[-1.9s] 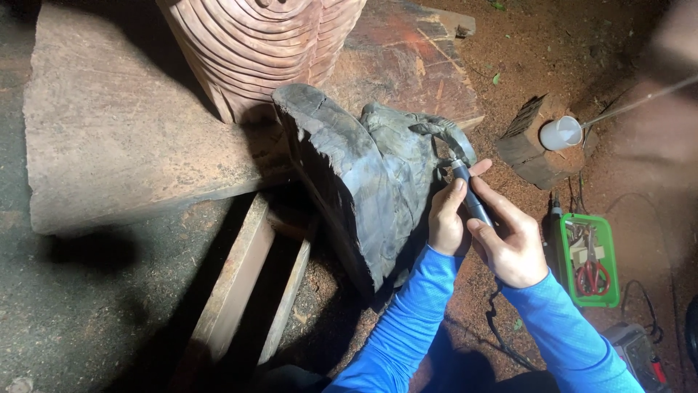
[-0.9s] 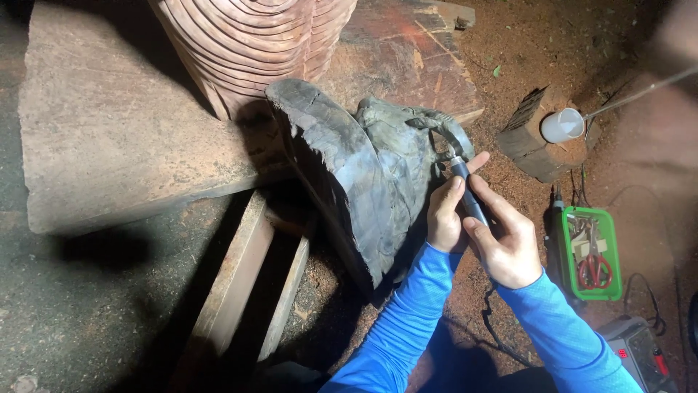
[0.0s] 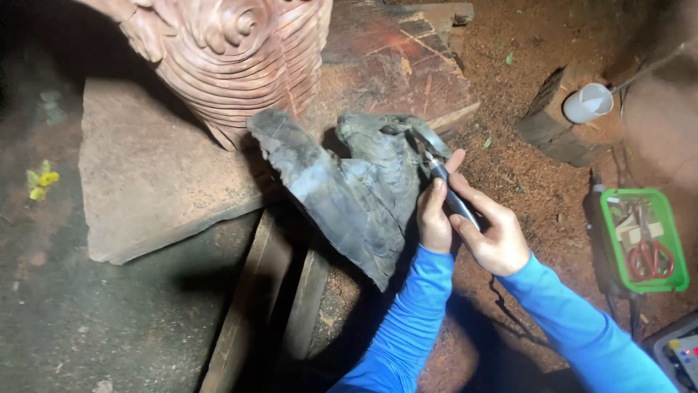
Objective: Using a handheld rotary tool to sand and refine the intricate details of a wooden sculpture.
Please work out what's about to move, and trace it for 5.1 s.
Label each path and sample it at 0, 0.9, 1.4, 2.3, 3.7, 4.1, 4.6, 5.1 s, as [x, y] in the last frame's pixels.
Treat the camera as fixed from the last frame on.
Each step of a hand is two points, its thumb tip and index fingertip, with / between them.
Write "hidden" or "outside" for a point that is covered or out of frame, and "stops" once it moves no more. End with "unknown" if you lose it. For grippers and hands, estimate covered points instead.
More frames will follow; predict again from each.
left hand: [439, 179]/[454, 153] [452, 176]/[471, 166] [449, 179]/[470, 176] [429, 171]/[454, 172] [449, 183]/[452, 158] [439, 180]/[456, 166] [444, 181]/[459, 168] [448, 181]/[453, 163]

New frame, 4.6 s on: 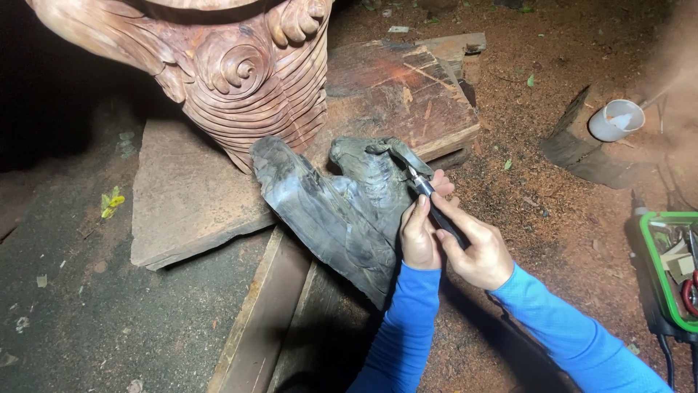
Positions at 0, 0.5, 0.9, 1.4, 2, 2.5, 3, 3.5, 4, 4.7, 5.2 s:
dark handheld rotary tool: [440, 211] [445, 209] [444, 207] [444, 206] [447, 207] [449, 205] [446, 205] [477, 217] [458, 213] [451, 209] [449, 211]
left hand: [423, 195]/[443, 183] [428, 195]/[439, 179] [427, 195]/[437, 178] [429, 194]/[437, 176] [431, 195]/[435, 174] [433, 194]/[433, 173] [432, 194]/[438, 174] [458, 202]/[474, 190] [440, 201]/[456, 192] [435, 193]/[452, 188] [433, 195]/[439, 175]
right hand: [443, 235]/[434, 202] [450, 231]/[440, 200] [449, 228]/[440, 201] [450, 227]/[440, 200] [452, 226]/[443, 200] [455, 226]/[446, 200] [454, 227]/[443, 199] [475, 236]/[470, 207] [468, 232]/[448, 201] [456, 231]/[443, 196] [452, 233]/[447, 195]

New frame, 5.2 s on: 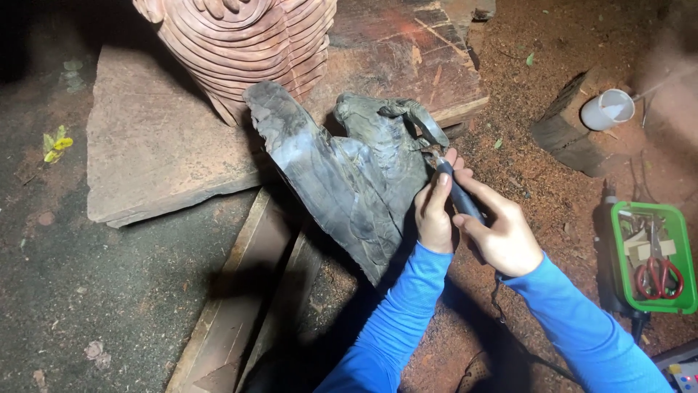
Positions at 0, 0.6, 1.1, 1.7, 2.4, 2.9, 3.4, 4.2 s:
left hand: [446, 174]/[451, 153] [440, 163]/[445, 147] [449, 166]/[451, 149] [454, 167]/[459, 154] [455, 167]/[464, 156] [458, 170]/[465, 157] stops

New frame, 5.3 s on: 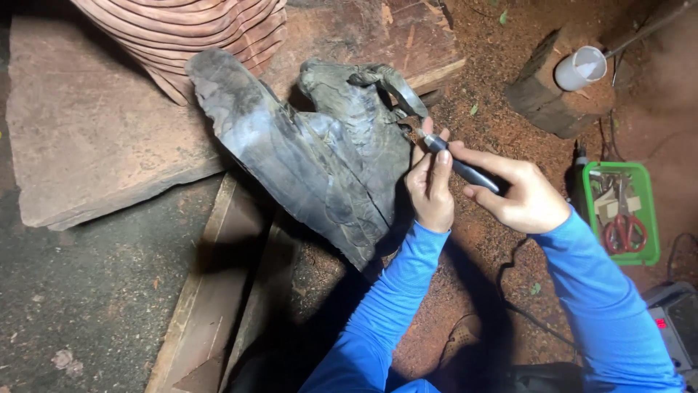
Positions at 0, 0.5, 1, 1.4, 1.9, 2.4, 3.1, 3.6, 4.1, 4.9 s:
dark handheld rotary tool: [464, 166] [470, 159] [468, 159] [468, 158] [467, 158] [469, 158] [474, 160] stops
right hand: [469, 189]/[455, 152] [491, 187]/[463, 144] [488, 186]/[460, 142] [487, 185]/[460, 143] [487, 187]/[459, 143] [489, 186]/[461, 143] [490, 185]/[464, 144] [497, 189]/[467, 147] [502, 188]/[470, 147] [508, 186]/[462, 143]

